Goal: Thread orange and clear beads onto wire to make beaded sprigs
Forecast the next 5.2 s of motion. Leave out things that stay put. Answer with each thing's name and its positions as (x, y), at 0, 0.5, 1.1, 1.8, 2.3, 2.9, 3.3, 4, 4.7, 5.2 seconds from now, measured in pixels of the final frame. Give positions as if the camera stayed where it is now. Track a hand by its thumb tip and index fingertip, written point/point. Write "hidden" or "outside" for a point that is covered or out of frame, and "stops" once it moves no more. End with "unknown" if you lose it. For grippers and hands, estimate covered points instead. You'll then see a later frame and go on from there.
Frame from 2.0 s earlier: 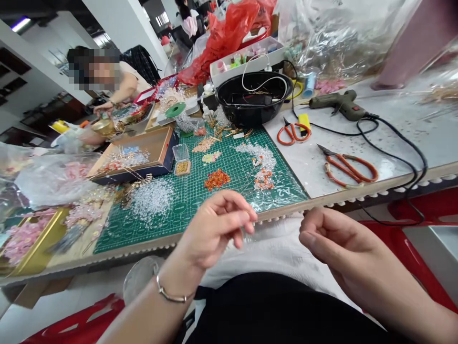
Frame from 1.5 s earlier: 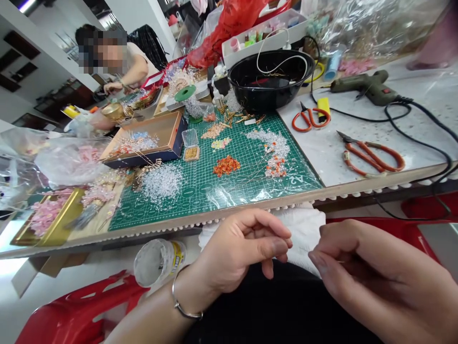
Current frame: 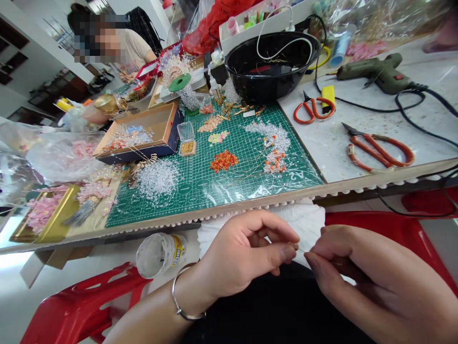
thin wire with orange and clear beads: (302, 251) (302, 250) (300, 251) (288, 234) (308, 222) (308, 241) (306, 245) (302, 245) (298, 238) (295, 221)
left hand: (310, 256)/(294, 242) (305, 253)/(289, 237) (306, 254)/(294, 244) (235, 123)/(240, 127) (259, 140)/(263, 141) (305, 236)/(295, 230) (302, 240)/(293, 233) (303, 241)/(291, 233) (300, 237)/(302, 237) (239, 128)/(245, 128)
right hand: (314, 259)/(324, 276) (319, 261)/(322, 275) (310, 258)/(313, 270) (299, 236)/(294, 248) (304, 226)/(312, 238) (319, 253)/(324, 264) (319, 255)/(328, 271) (317, 256)/(325, 271) (303, 242)/(300, 250) (310, 222)/(305, 232)

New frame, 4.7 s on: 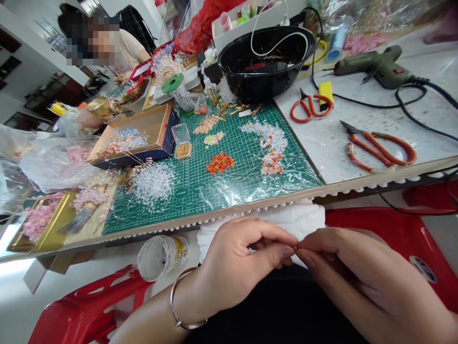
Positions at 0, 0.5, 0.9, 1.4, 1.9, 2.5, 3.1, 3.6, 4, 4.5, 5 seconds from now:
thin wire with orange and clear beads: (296, 248) (293, 229) (296, 227) (305, 242) (305, 263) (300, 262) (297, 260) (292, 282) (284, 272) (307, 277) (309, 278)
left hand: (298, 248)/(301, 246) (234, 130)/(240, 130) (238, 125)/(240, 131) (280, 220)/(284, 220) (297, 256)/(286, 246) (294, 257)/(285, 248) (304, 262)/(294, 253) (289, 280)/(280, 287) (207, 247)/(200, 257) (311, 285)/(297, 286) (297, 285)/(284, 288)
right hand: (302, 252)/(299, 261) (308, 230)/(304, 240) (302, 226)/(313, 243) (313, 248)/(323, 260) (325, 281)/(337, 298) (314, 279)/(331, 296) (304, 266)/(308, 279) (291, 281)/(292, 289) (340, 277)/(349, 287) (313, 275)/(315, 288) (325, 271)/(333, 280)

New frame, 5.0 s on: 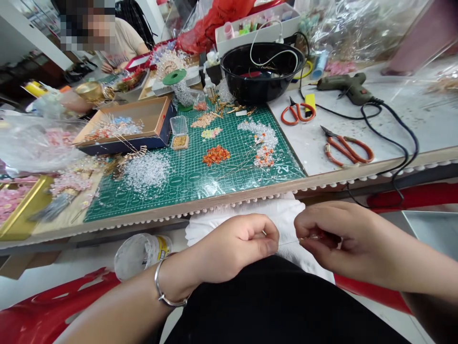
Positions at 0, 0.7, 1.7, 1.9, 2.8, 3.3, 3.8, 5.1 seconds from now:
thin wire with orange and clear beads: (292, 242) (233, 158) (256, 235) (249, 245) (267, 220) (269, 216) (272, 212) (281, 198)
left hand: (283, 245)/(272, 250) (237, 175)/(234, 185) (256, 238)/(255, 247) (250, 234)/(261, 233) (270, 223)/(263, 222) (232, 124)/(235, 131) (234, 128)/(235, 135) (272, 187)/(262, 184)
right hand: (304, 237)/(310, 243) (274, 232)/(269, 240) unknown

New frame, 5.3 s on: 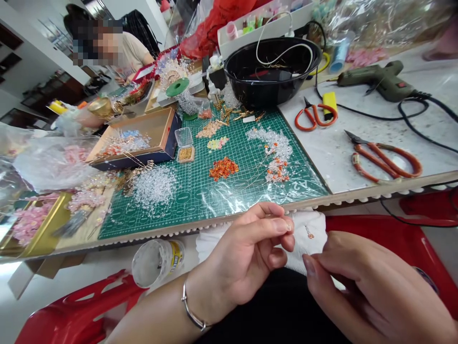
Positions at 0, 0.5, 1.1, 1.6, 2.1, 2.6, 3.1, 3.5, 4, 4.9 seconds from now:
thin wire with orange and clear beads: (306, 237) (314, 238) (305, 260) (301, 245) (323, 235) (311, 251) (309, 258) (307, 258) (295, 269) (303, 250)
left hand: (294, 227)/(283, 217) (299, 227)/(287, 217) (299, 242)/(320, 249) (246, 130)/(248, 136) (271, 163)/(268, 168) (303, 248)/(288, 242) (303, 252)/(288, 244) (310, 263)/(296, 251) (294, 271)/(279, 273) (224, 191)/(223, 191)
right hand: (312, 260)/(313, 278) (318, 257)/(318, 275) (301, 247)/(302, 266) (304, 240)/(315, 263) (326, 243)/(337, 258) (324, 277)/(336, 292) (327, 283)/(339, 303) (316, 275)/(321, 288) (285, 269)/(290, 277) (306, 267)/(308, 273)

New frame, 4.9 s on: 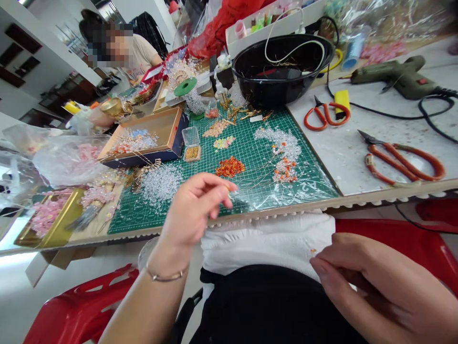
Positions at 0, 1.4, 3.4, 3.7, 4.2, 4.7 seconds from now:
thin wire with orange and clear beads: (313, 252) (308, 266) (324, 265) (324, 280) (324, 277) (324, 275)
left hand: (231, 190)/(230, 190) (297, 266)/(313, 271) (295, 246)/(287, 247) (313, 270)/(302, 271) (311, 272)/(299, 273) (315, 276)/(304, 275)
right hand: (316, 270)/(319, 276) (310, 267)/(308, 279) (327, 282)/(341, 307) (337, 300)/(363, 336) (328, 295)/(351, 331) (328, 296)/(349, 331)

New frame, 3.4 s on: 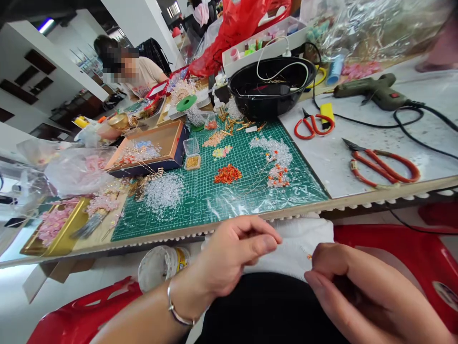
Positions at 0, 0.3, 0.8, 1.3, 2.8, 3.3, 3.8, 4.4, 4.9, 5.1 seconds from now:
thin wire with orange and clear beads: (308, 259) (308, 272) (307, 268) (307, 267) hidden (279, 239) (280, 239) (285, 248) (282, 254) (285, 260)
left hand: (281, 241)/(276, 245) (295, 261)/(289, 265) (294, 263)/(286, 267) (297, 266)/(290, 268) (327, 283)/(324, 235) (296, 254)/(292, 238) (289, 249)/(290, 240) (285, 252)/(291, 252) (294, 264)/(298, 256) (297, 272)/(301, 261)
right hand: (309, 273)/(323, 296) (318, 289)/(339, 318) (312, 286)/(330, 315) (311, 286)/(328, 315) unknown

